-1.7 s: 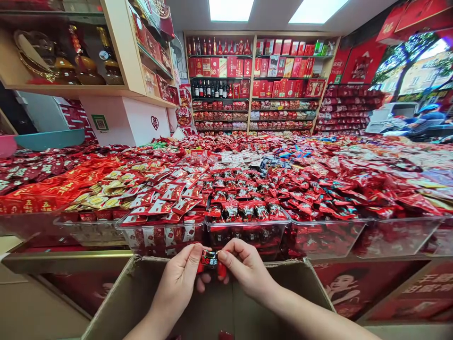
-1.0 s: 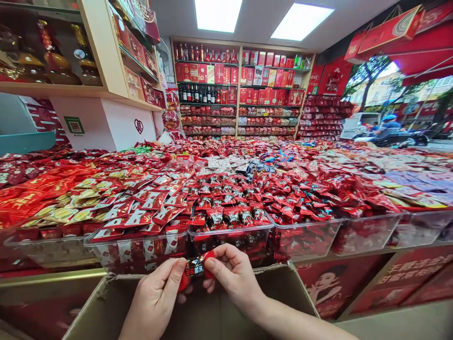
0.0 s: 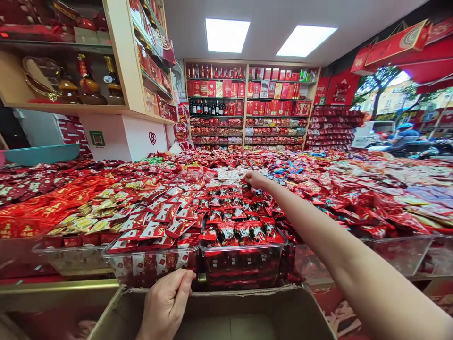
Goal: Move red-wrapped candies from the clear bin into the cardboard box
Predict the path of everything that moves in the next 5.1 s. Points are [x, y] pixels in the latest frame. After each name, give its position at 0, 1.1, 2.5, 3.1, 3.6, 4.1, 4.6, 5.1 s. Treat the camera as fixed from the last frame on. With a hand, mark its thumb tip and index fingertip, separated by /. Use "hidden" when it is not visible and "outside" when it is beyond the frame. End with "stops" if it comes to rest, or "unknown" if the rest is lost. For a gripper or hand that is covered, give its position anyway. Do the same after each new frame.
right hand: [242, 180]/[245, 182] [201, 216]/[196, 200] [252, 194]/[251, 192] [254, 203]/[249, 203] [240, 213]/[238, 209] [245, 218]/[241, 214] [264, 205]/[259, 205] [273, 202]/[267, 205]

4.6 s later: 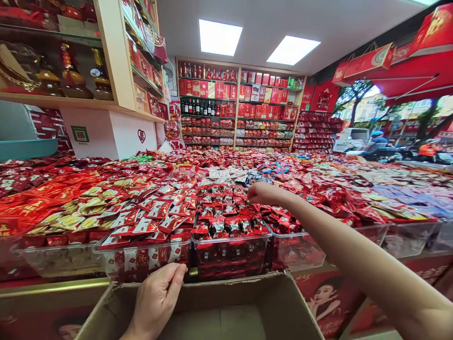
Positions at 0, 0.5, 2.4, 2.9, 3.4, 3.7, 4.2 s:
red and black wrapped candy: hidden hidden hidden hidden outside [227, 316] [232, 304]

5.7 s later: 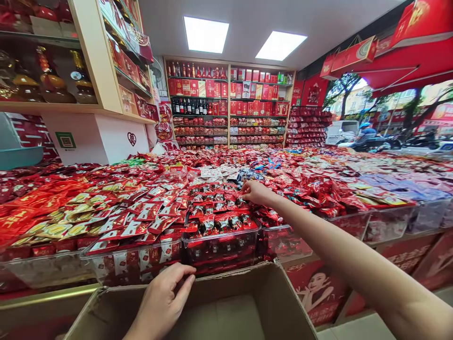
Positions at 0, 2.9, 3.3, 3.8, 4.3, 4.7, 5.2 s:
red and black wrapped candy: hidden outside [208, 316] [202, 304] [204, 276] [204, 286] [211, 244]
left hand: [193, 278]/[196, 275] [199, 281]/[208, 284] [205, 281]/[207, 293] [199, 277]/[203, 282] [195, 268]/[199, 266] [199, 276]/[195, 261] [184, 266]/[186, 265]
right hand: [242, 199]/[241, 193] outside [200, 304]/[205, 311] [206, 287]/[208, 299] [216, 289]/[208, 282] [218, 300]/[211, 296] [223, 251]/[215, 247]

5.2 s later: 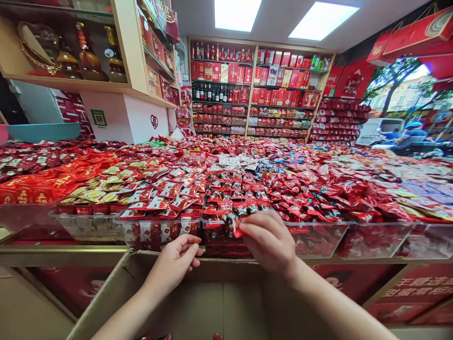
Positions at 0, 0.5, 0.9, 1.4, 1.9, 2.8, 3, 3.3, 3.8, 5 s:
red and black wrapped candy: [232, 225] [226, 195] hidden hidden hidden hidden hidden hidden hidden hidden
left hand: [201, 242]/[202, 242] [200, 245]/[202, 245] [199, 243]/[205, 228] [212, 235]/[218, 216] [212, 237]/[219, 217] [209, 245]/[217, 220] unknown
right hand: [243, 234]/[236, 228] [226, 197]/[228, 201] [232, 192]/[229, 193] [232, 193]/[229, 195] [221, 210]/[215, 208] [204, 200]/[200, 204] [203, 199]/[201, 205] [203, 199]/[204, 202] [203, 198]/[201, 198] unknown

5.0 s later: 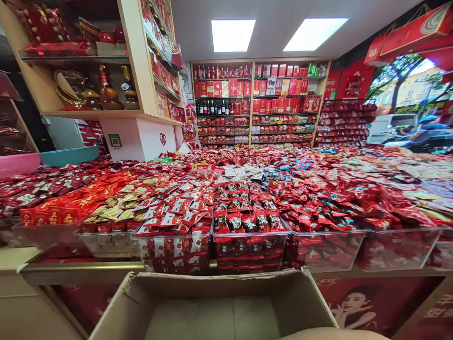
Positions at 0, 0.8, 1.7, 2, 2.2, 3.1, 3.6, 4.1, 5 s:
red and black wrapped candy: hidden [220, 306] [223, 266] [227, 266] [228, 257] [222, 265] [222, 268] [256, 185] [251, 182]

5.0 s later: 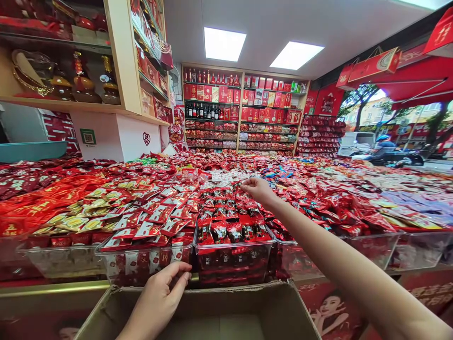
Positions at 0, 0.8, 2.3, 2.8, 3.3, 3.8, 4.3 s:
left hand: [192, 273]/[194, 272] [189, 275]/[193, 273] [190, 275]/[195, 273] [193, 279]/[198, 276] [192, 276]/[202, 288] [200, 272]/[199, 297] [195, 268]/[204, 275]
right hand: [240, 187]/[242, 189] [237, 202]/[241, 203] [222, 238]/[220, 241] unknown

